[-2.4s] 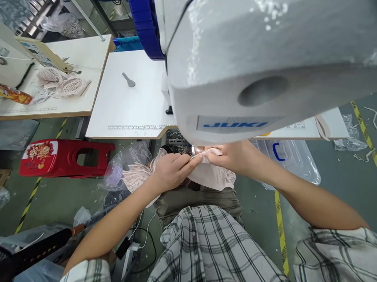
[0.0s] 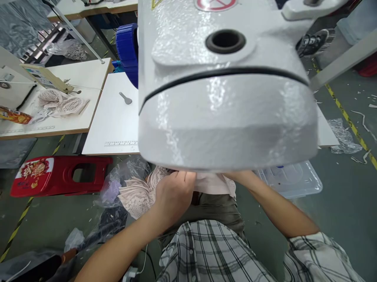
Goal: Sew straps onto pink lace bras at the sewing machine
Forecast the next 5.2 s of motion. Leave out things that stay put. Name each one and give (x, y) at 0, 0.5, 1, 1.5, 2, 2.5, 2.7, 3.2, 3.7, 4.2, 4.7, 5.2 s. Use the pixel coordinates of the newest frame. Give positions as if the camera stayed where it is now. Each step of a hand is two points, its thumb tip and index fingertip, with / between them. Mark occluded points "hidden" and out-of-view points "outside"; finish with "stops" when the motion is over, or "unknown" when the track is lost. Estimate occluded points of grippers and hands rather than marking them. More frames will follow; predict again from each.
pink lace bra: (212, 183) (210, 183) (200, 211) (189, 196) (194, 198) (204, 193) (206, 194) (196, 195) (195, 194) (195, 196) (193, 194) (202, 201)
red and yellow scissors: hidden hidden (251, 146) (251, 146) (251, 146) (251, 146) (248, 139) (239, 200) (202, 205) (204, 210) (205, 207) (246, 151)
left hand: (189, 174)/(193, 177) (188, 174)/(192, 174) (181, 193)/(181, 205) (167, 184)/(167, 187) (178, 189)/(181, 199) (184, 185)/(182, 198) (187, 188)/(183, 201) (179, 184)/(185, 192) (182, 190)/(185, 198) (182, 186)/(184, 196) (179, 185)/(181, 196) (172, 184)/(180, 181)

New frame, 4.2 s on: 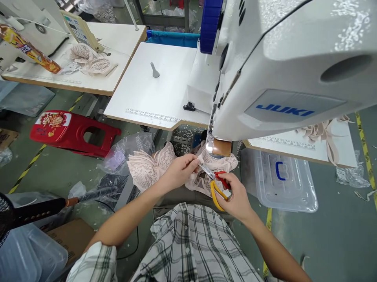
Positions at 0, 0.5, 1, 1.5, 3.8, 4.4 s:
pink lace bra: (209, 171) (207, 169) (213, 178) (219, 176) (234, 161) (235, 161)
red and yellow scissors: (217, 184) (215, 183) (263, 145) (263, 134) stops
left hand: (199, 160)/(198, 170) (197, 158)/(195, 169) (189, 156)/(194, 157) (208, 168)/(203, 171) (220, 150)/(215, 149) (219, 149)/(215, 149)
right hand: (216, 189)/(216, 177) (215, 185)/(213, 175) (258, 141)/(261, 140) (214, 193)/(210, 176) (229, 128)/(228, 130) (231, 131)/(231, 132)

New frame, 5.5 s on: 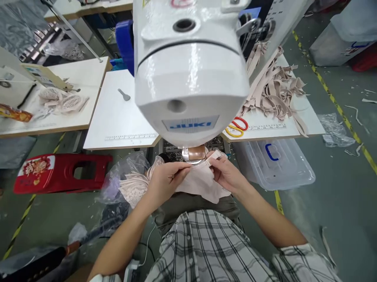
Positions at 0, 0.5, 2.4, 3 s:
pink lace bra: (201, 179) (203, 181) stops
pink bra strap: (212, 156) (230, 200) hidden hidden
pink bra strap: hidden hidden (264, 92) (203, 176)
left hand: (186, 167)/(191, 167) (192, 183)/(193, 187) (206, 175)/(192, 186) (204, 186)/(198, 191)
right hand: (209, 158)/(207, 159) (204, 205)/(197, 211) (251, 100)/(255, 112) (201, 180)/(196, 181)

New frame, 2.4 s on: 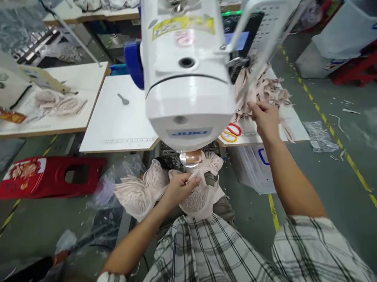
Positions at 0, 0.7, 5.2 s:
pink lace bra: (200, 188) (200, 185) (200, 171)
pink bra strap: (253, 102) (199, 178) hidden
left hand: (201, 178)/(189, 189) (200, 188)/(194, 193) (199, 170)/(198, 157)
right hand: (242, 109)/(247, 120) (197, 182)/(193, 183) unknown

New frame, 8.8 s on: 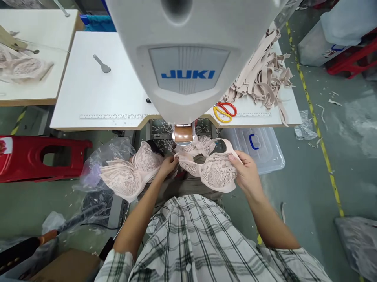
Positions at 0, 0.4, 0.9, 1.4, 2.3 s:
pink lace bra: (209, 166) (202, 164) (186, 162) (181, 171) (188, 163)
pink bra strap: (227, 146) (220, 154) (198, 160) (176, 166) hidden
left hand: (182, 155)/(179, 160) (173, 162)/(173, 162) (164, 165)/(163, 172) (170, 167)/(162, 178) (176, 151)/(179, 149)
right hand: (228, 155)/(225, 153) (217, 159)/(216, 157) (193, 165)/(194, 165) (175, 172)/(174, 173) (181, 162)/(182, 162)

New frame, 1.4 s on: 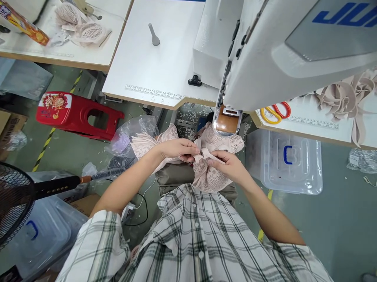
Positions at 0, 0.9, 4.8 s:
pink lace bra: (213, 161) (221, 155) (228, 147)
pink bra strap: (209, 154) hidden (218, 169)
left hand: (207, 153)/(193, 161) (213, 139)/(214, 138) (225, 150)/(216, 159)
right hand: (207, 160)/(203, 160) (215, 152)/(213, 152) (254, 154)/(249, 156)

